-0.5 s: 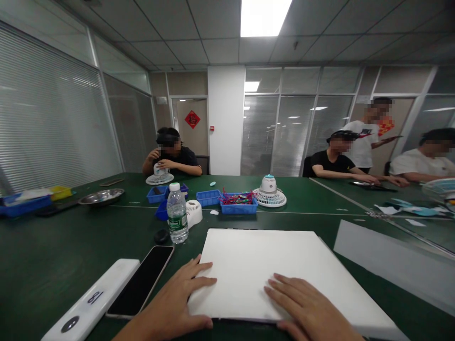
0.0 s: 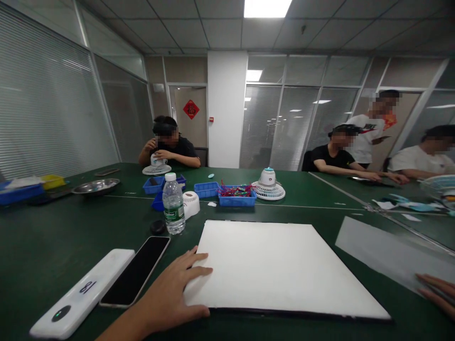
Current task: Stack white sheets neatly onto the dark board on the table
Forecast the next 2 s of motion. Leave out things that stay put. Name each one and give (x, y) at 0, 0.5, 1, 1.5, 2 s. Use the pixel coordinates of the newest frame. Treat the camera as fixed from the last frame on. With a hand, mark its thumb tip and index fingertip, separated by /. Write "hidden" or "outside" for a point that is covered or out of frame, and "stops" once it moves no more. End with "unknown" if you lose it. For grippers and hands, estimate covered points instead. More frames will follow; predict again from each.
translucent white sheet: (385, 258) (362, 255) (280, 264) (269, 265) (288, 268)
left hand: (204, 319)/(211, 272) (204, 320)/(213, 262) (206, 317)/(216, 262) (203, 322)/(212, 277) (207, 323)/(215, 281)

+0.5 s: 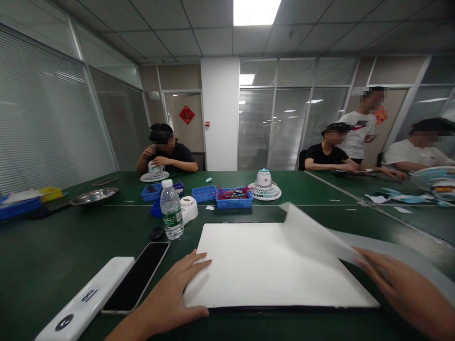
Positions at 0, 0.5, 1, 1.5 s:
translucent white sheet: (348, 248) (271, 261) (262, 263) (280, 264)
left hand: (202, 318)/(209, 263) (203, 316)/(212, 263) (200, 321)/(209, 278) (204, 321)/(212, 281)
right hand: (364, 265)/(353, 255) (261, 298)/(251, 280) (331, 264)/(344, 261) (352, 251)/(338, 251)

